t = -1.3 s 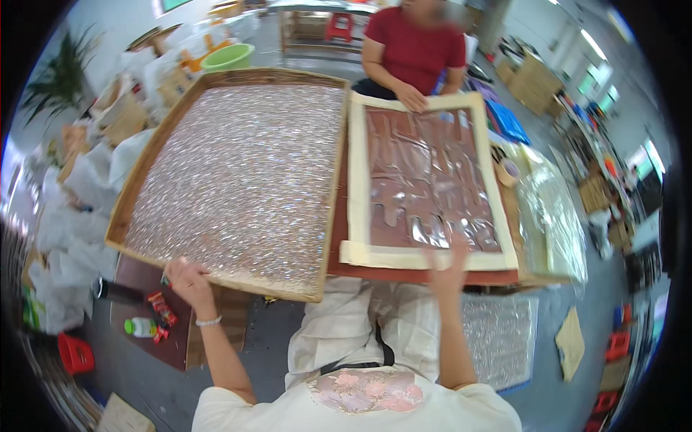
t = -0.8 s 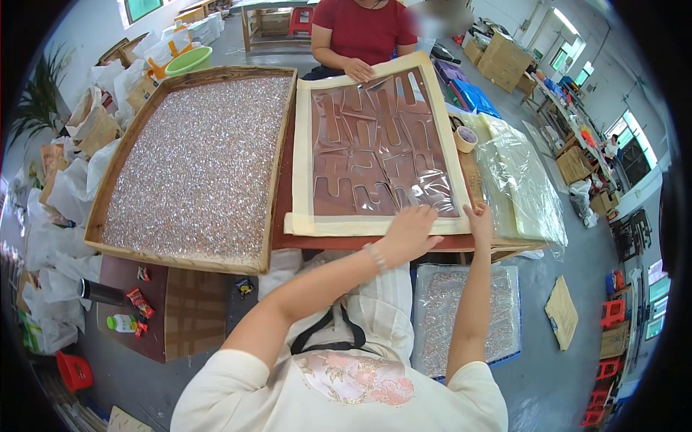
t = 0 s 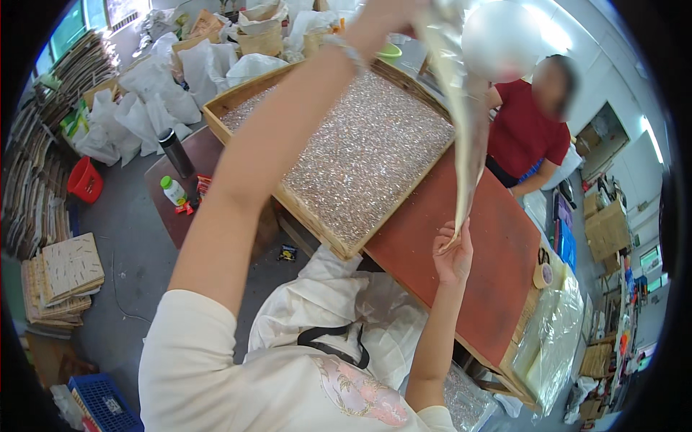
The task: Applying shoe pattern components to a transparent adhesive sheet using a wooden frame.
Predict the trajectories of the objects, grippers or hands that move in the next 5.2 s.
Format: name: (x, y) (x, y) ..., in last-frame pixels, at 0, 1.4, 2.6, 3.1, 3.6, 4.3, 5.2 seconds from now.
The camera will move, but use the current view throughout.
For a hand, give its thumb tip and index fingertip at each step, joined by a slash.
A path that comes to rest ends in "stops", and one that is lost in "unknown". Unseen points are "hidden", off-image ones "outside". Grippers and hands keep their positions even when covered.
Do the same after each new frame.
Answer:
brown cut-out stencil with cream taped border: (463, 119) (336, 147) (336, 146) (337, 145) (346, 146) (343, 142) (333, 144)
transparent adhesive sheet: (463, 119) (336, 147) (336, 146) (337, 145) (346, 146) (343, 142) (333, 144)
left hand: (431, 7)/(430, 17) (311, 107)/(297, 95) (310, 115)/(300, 104) (307, 93)/(296, 78) (296, 114)/(279, 104) (288, 115)/(274, 106) (280, 115)/(266, 106)
right hand: (466, 223)/(451, 212) (326, 137)/(329, 125) (334, 121)/(352, 106) (379, 125)/(399, 120) (339, 150)/(350, 134) (298, 155)/(301, 136) (317, 187)/(306, 173)

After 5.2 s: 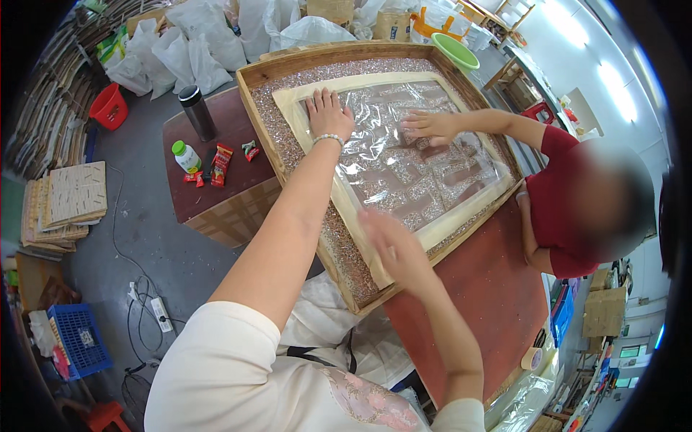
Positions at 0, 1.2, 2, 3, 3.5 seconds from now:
brown cut-out stencil with cream taped border: (396, 159) (403, 162) (407, 156) (420, 160) (419, 157)
transparent adhesive sheet: (396, 159) (403, 162) (407, 156) (420, 160) (419, 157)
left hand: (346, 109)/(332, 92) (382, 113)/(374, 98) (390, 113)/(386, 96) (412, 114)/(403, 88) (402, 145)/(398, 123)
right hand: (373, 238)/(364, 213) (402, 139)/(421, 124) (399, 130)/(404, 117) (434, 179)/(454, 171) (396, 188)/(417, 173)

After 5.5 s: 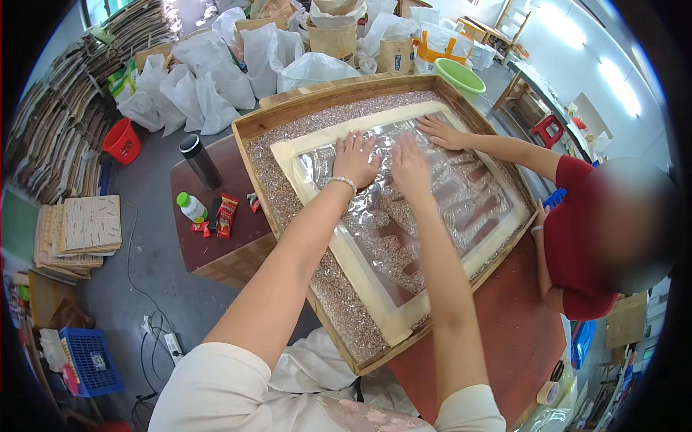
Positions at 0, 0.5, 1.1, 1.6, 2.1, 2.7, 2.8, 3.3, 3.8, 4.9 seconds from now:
brown cut-out stencil with cream taped border: (402, 201) (408, 200) (406, 205) (410, 206) (407, 209) (417, 199) (414, 200) (399, 204) (398, 195) (404, 188)
transparent adhesive sheet: (402, 201) (408, 200) (406, 205) (410, 206) (407, 209) (417, 199) (414, 200) (399, 204) (398, 195) (404, 188)
left hand: (379, 157)/(372, 137) (378, 151)/(372, 131) (423, 215)/(422, 191) (390, 194)/(384, 170) (357, 156)/(347, 136) (345, 159)/(341, 138) unknown
right hand: (382, 169)/(390, 156) (410, 187)/(424, 170) (429, 224)/(453, 214) (394, 243)/(410, 219) (385, 208)/(396, 177) (347, 192)/(359, 169) unknown

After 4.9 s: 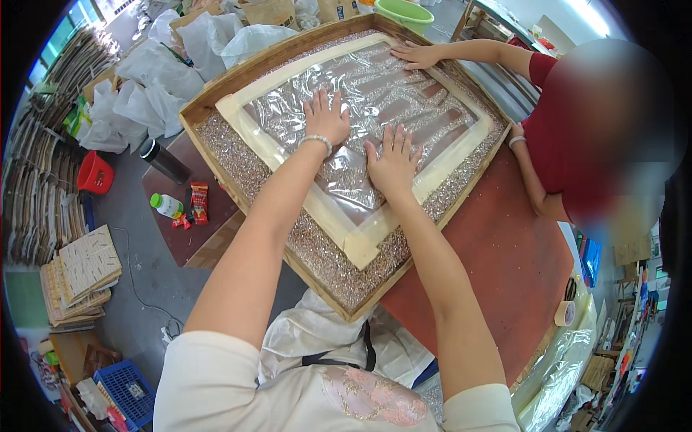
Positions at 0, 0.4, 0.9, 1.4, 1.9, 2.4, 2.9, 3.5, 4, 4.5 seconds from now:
brown cut-out stencil with cream taped border: (359, 130) (361, 135) (367, 132) (363, 135) (364, 138) (347, 142) (352, 131) (355, 130) (381, 143) (409, 139)
transparent adhesive sheet: (359, 130) (361, 135) (367, 132) (363, 135) (364, 138) (347, 142) (352, 131) (355, 130) (381, 143) (409, 139)
left hand: (346, 112)/(335, 93) (329, 109)/(323, 94) (304, 119)/(287, 101) (295, 114)/(276, 99) (292, 103)/(278, 104) (235, 100)/(229, 101) (234, 91)/(227, 91) (241, 77)/(226, 88) (266, 97)/(254, 100) (303, 6)/(284, 12)
right hand: (367, 145)/(391, 127) (335, 173)/(348, 148) (327, 172)/(322, 145) (298, 173)/(299, 151) (305, 171)/(303, 148) (312, 34)/(321, 10) (343, 117)/(364, 100) (331, 177)/(354, 150) (369, 268)/(371, 254) (387, 287)/(391, 267)

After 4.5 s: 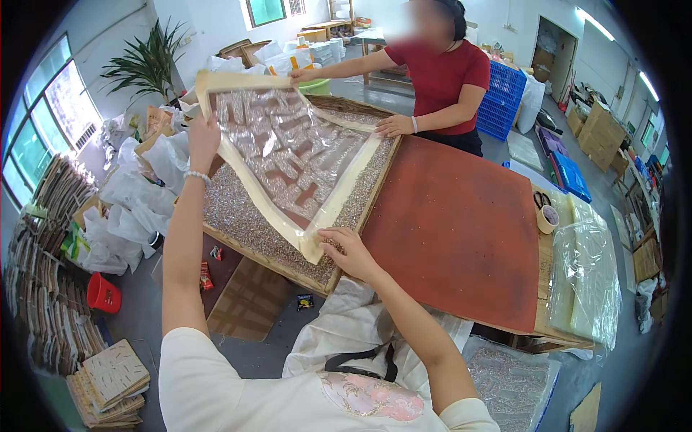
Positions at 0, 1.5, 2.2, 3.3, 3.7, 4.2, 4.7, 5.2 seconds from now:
brown cut-out stencil with cream taped border: (290, 153) (289, 76) (320, 68) (403, 76) (487, 80) (492, 207) (483, 219) (487, 220)
transparent adhesive sheet: (290, 153) (289, 76) (320, 68) (403, 76) (487, 80) (492, 207) (483, 219) (487, 220)
left hand: (217, 113)/(210, 119) outside outside outside (543, 136)/(535, 123) (515, 287)/(517, 281) (528, 286)/(529, 281) (512, 262)/(510, 264)
right hand: (324, 247)/(322, 234) (292, 139)/(297, 127) (308, 163)/(315, 148) (355, 136)/(370, 113) (408, 164)/(375, 156) (469, 276)/(455, 266) (512, 308)/(507, 310) (510, 270)/(513, 280)

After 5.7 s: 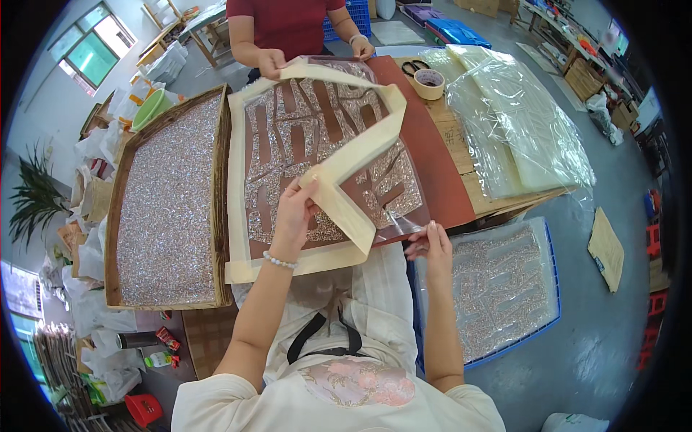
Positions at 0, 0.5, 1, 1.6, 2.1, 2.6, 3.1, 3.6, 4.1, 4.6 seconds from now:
brown cut-out stencil with cream taped border: (314, 162) (310, 158) (314, 168) (314, 160) (293, 167) (306, 167) (305, 172) (276, 174) (267, 174) (277, 160)
transparent adhesive sheet: (327, 160) (315, 157) (318, 165) (327, 156) (306, 168) (310, 168) (316, 174) (307, 175) (281, 170) (282, 173)
left hand: (316, 179)/(321, 174) (398, 211)/(391, 209) (436, 154)/(393, 162) (314, 179)/(319, 184) (360, 202)/(377, 203) (391, 253)/(396, 218) (371, 243)/(360, 201) (286, 140)/(311, 145) (309, 207)/(316, 199) (351, 190)/(334, 191)
right hand: (434, 223)/(420, 232) (402, 168)/(408, 147) (396, 171)/(397, 166) (410, 173)/(409, 160) (393, 179)/(387, 175) (400, 187)/(399, 175) (398, 186)/(395, 182) (400, 183)/(396, 175) (333, 179)/(342, 172) (338, 177)/(345, 167)

